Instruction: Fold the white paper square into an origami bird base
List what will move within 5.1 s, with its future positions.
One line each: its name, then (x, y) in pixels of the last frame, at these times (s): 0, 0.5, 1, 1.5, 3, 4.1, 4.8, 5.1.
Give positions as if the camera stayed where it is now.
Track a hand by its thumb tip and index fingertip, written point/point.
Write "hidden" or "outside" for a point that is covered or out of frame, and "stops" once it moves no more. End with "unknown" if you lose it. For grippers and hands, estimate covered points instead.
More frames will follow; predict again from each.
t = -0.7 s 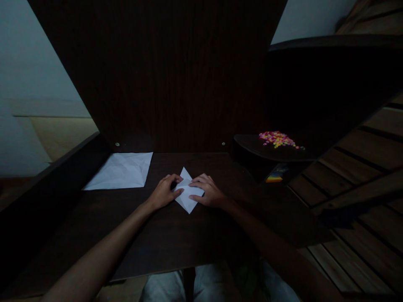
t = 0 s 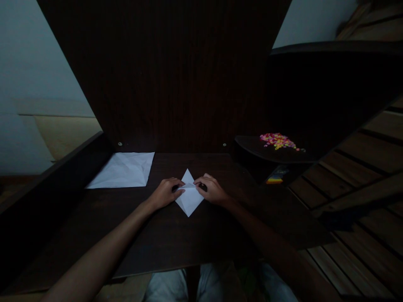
left hand: (184, 190)/(186, 188) (183, 191)/(186, 188) (186, 192)/(189, 190) (187, 193)/(189, 191) (183, 207)/(185, 194) (183, 207)/(181, 199) (182, 199)/(184, 203) (179, 196)/(186, 199)
right hand: (198, 187)/(194, 187) (192, 187)/(190, 187) (192, 187)/(190, 188) (191, 188)/(190, 190) (201, 209)/(193, 193) (201, 205)/(196, 195) (201, 201)/(195, 193) (201, 201)/(195, 193)

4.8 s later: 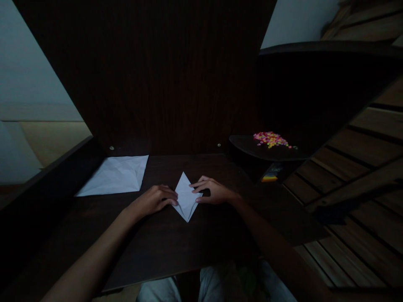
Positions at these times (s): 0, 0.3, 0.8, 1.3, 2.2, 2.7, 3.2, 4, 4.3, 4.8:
folded white origami paper: (186, 198) (186, 198) (186, 198) (187, 198) (187, 198) (187, 197) (188, 194) (197, 197) (201, 198) (201, 199)
left hand: (177, 202)/(179, 206) (174, 199)/(181, 202) (174, 204)/(184, 195) (177, 200)/(183, 198) (179, 193)/(182, 180) (180, 192)/(180, 177) (185, 195)/(181, 177) (192, 208)/(191, 181) (192, 209)/(193, 184) (192, 209)/(195, 185)
right hand: (196, 203)/(190, 195) (197, 203)/(190, 195) (197, 205)/(191, 195) (197, 208)/(188, 187) (192, 192)/(192, 190) (193, 191)/(196, 195) (194, 185)/(201, 192) (196, 182)/(199, 187) (195, 181)/(198, 186) (197, 179)/(199, 184)

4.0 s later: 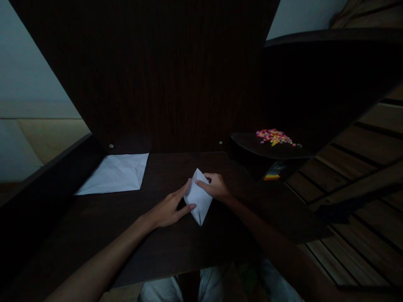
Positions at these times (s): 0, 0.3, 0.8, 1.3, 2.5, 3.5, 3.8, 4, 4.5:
folded white origami paper: (198, 196) (203, 197) (203, 197) (203, 201) (190, 188) (185, 179) (187, 180) stops
left hand: (194, 207)/(192, 180) (193, 208)/(195, 182) (193, 208)/(197, 184) (192, 205)/(200, 192) (185, 196)/(184, 188) (179, 192)/(174, 192) (183, 191)/(177, 196) (181, 187)/(179, 193) (177, 192)/(174, 195)
right hand: (197, 181)/(200, 185) (197, 179)/(200, 185) (198, 178)/(200, 183) (198, 176)/(197, 183) (196, 195)/(190, 184) (196, 187)/(191, 188) (191, 190)/(188, 190) (191, 191)/(192, 192) (192, 188)/(194, 187)

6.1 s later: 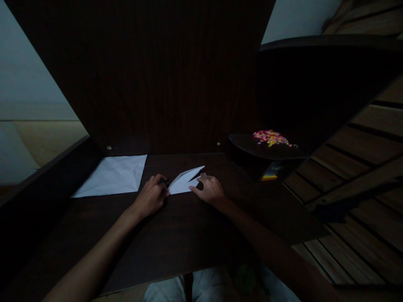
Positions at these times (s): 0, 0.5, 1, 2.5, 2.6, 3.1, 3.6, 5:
folded white origami paper: (185, 182) (186, 180) (186, 180) (182, 194) (182, 194) (183, 194) (181, 196) (183, 199)
left hand: (168, 192)/(167, 195) (169, 188)/(169, 186) (163, 191)/(172, 179) (175, 197)/(185, 186) (179, 197)/(186, 185) (178, 194)/(180, 189) (176, 191)/(178, 192) (179, 196)/(176, 200)
right hand: (191, 188)/(196, 182) (190, 187)/(203, 176) (190, 189)/(207, 172) (188, 197)/(184, 192) (188, 198)/(184, 194) (189, 192)/(186, 191) (189, 192)/(185, 190) (188, 197)/(192, 196)

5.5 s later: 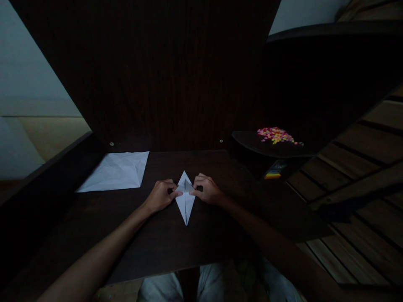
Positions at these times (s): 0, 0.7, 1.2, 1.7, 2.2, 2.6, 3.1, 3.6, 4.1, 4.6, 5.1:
left hand: (181, 193)/(176, 197) (181, 192)/(176, 196) (181, 193)/(175, 196) (186, 192)/(182, 194) (189, 198)/(186, 192) (188, 193)/(187, 193) (187, 191)/(188, 191) (188, 192)/(187, 193) (188, 191)/(187, 192) (188, 192)/(187, 192) (186, 190)/(180, 196)
right hand: (190, 193)/(195, 193) (189, 194)/(195, 193) (189, 193)/(195, 193) (189, 192)/(196, 194) (190, 194)/(194, 193) (190, 192)/(195, 193) (188, 202)/(195, 193) (190, 199)/(194, 193) (191, 196)/(193, 193) (190, 210)/(194, 193) (193, 194)/(191, 192)

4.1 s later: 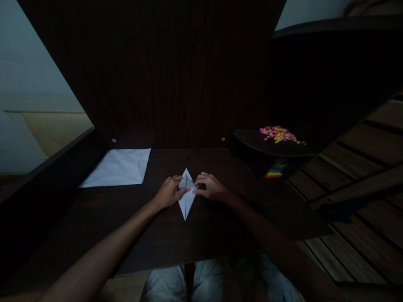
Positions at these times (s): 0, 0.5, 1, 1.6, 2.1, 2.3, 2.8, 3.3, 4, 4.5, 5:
left hand: (189, 189)/(188, 190) (189, 189)/(189, 189) (188, 187)/(182, 193) (188, 188)/(183, 192) (188, 188)/(183, 193) (188, 188)/(182, 193) (193, 191)/(185, 191) (190, 189)/(189, 190) (188, 200)/(188, 191) (190, 198)/(188, 192) (186, 196)/(186, 192)
right hand: (193, 193)/(195, 190) (191, 207)/(195, 190) (194, 191)/(193, 190) (196, 211)/(192, 190) (198, 212)/(195, 198) (200, 219)/(194, 196) (196, 207)/(194, 194) (197, 197)/(198, 192) (197, 189)/(200, 189) (195, 201)/(200, 190) (195, 207)/(201, 190)

